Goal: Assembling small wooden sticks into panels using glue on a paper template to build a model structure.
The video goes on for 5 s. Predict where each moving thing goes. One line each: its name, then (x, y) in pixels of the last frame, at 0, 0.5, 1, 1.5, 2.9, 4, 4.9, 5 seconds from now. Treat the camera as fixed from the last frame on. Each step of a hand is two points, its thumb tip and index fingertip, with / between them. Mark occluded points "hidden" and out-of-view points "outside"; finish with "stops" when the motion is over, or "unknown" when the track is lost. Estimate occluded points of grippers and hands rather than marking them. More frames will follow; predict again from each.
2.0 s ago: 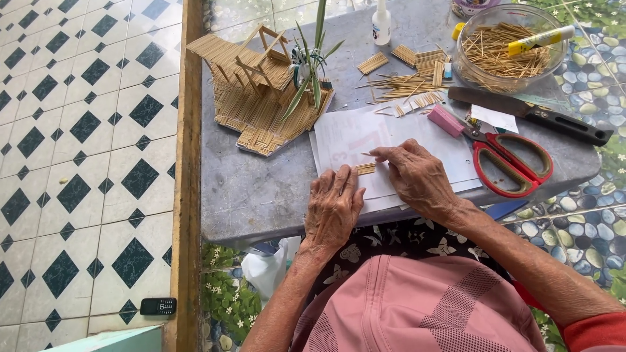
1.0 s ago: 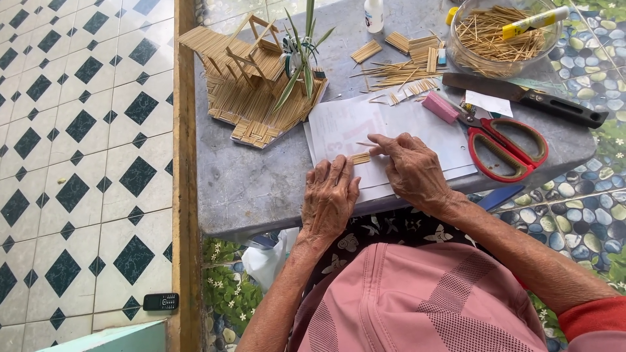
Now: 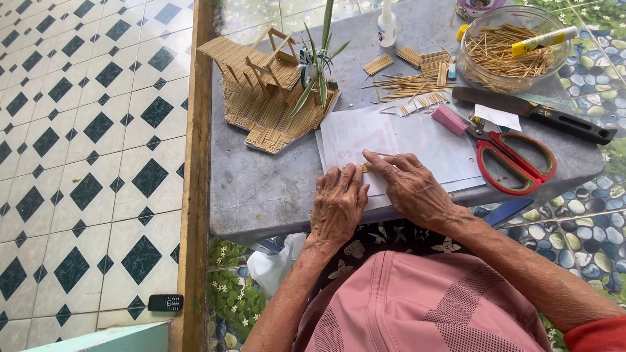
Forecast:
left hand: (367, 184)/(360, 168) (371, 184)/(361, 167) (366, 186)/(359, 166) (366, 185)/(359, 165) (366, 183)/(359, 166) (363, 186)/(359, 170) (355, 186)/(350, 168) (354, 186)/(349, 167)
right hand: (392, 178)/(362, 149) (394, 177)/(365, 148) (407, 73)/(407, 75) (414, 73)/(409, 75) (401, 163)/(375, 135) (373, 191)/(365, 156) stops

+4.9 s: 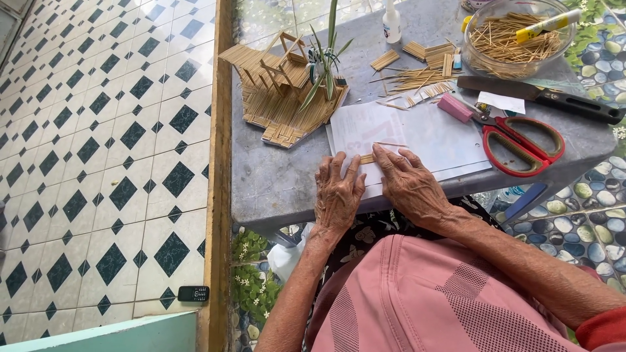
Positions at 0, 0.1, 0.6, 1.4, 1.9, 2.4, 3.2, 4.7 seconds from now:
right hand: (382, 177)/(372, 146) (382, 178)/(371, 147) (381, 177)/(370, 146) (382, 176)/(371, 145) (383, 174)/(372, 143) (401, 164)/(386, 130) (400, 168)/(382, 140) (393, 171)/(373, 142)

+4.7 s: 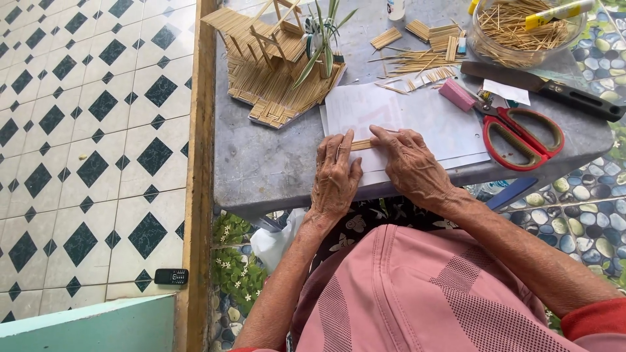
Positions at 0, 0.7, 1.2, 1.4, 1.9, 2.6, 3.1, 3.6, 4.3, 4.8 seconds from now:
small flat panel of wooden sticks: (360, 145) (359, 143) (358, 143) (360, 143) (361, 142) (363, 144) (372, 140) stops
left hand: (358, 156)/(351, 129) (367, 160)/(361, 146) (338, 144)/(341, 137) (345, 142)/(346, 142) (344, 145)/(345, 145) (375, 155)/(368, 137) (371, 158)/(368, 139) (370, 155)/(366, 137) stops
right hand: (391, 156)/(373, 123) (391, 155)/(374, 124) (394, 153)/(373, 124) (393, 153)/(374, 123) (394, 151)/(375, 121) (395, 153)/(376, 123) (539, 80)/outside (392, 130)/(392, 127) (390, 138)/(391, 135) (393, 136)/(382, 127)

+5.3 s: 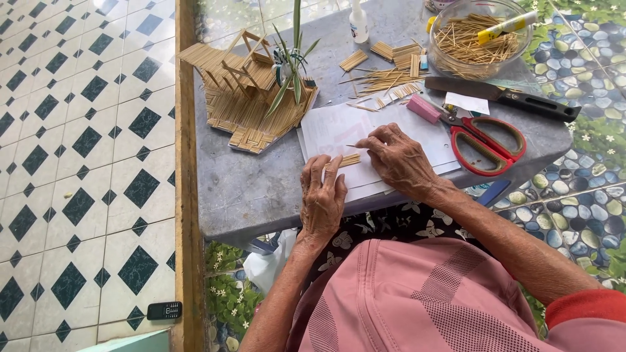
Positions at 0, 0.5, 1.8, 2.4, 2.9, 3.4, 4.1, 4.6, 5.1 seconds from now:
left hand: (340, 175)/(340, 156) (364, 174)/(381, 145) (332, 184)/(325, 163) (335, 181)/(327, 162) (333, 181)/(327, 166) (331, 182)/(326, 166) (325, 182)/(325, 167) stops
right hand: (371, 150)/(364, 149) (369, 156)/(371, 151) (370, 162)/(348, 159) (365, 158)/(346, 162) (366, 162)/(347, 160) (365, 163)/(349, 163) (359, 189)/(369, 203) outside (536, 248)/(560, 248)

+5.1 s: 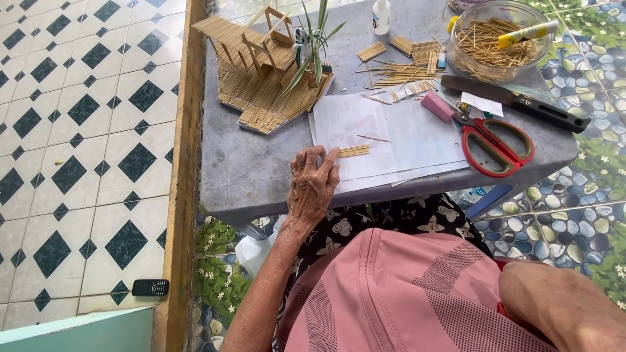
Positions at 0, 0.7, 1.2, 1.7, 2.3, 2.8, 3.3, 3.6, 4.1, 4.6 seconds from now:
right hand: (593, 220)/(615, 223) (374, 163)/(355, 134) (365, 170)/(348, 147) (366, 170)/(350, 146) (367, 170)/(353, 151) (368, 171)/(352, 147) stops

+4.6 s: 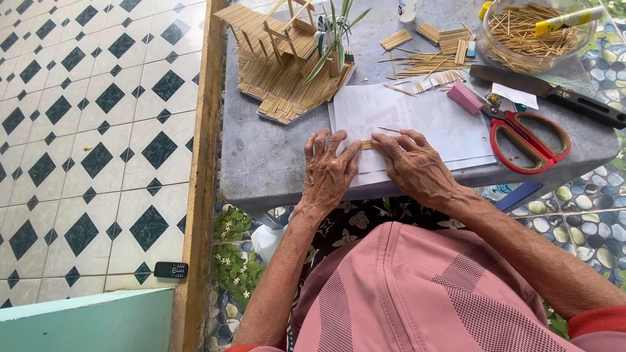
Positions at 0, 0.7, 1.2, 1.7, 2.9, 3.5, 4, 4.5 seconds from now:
right hand: (388, 158)/(375, 134) (395, 154)/(379, 127) (405, 152)/(384, 124) (400, 155)/(383, 124) (388, 159)/(377, 143) stops

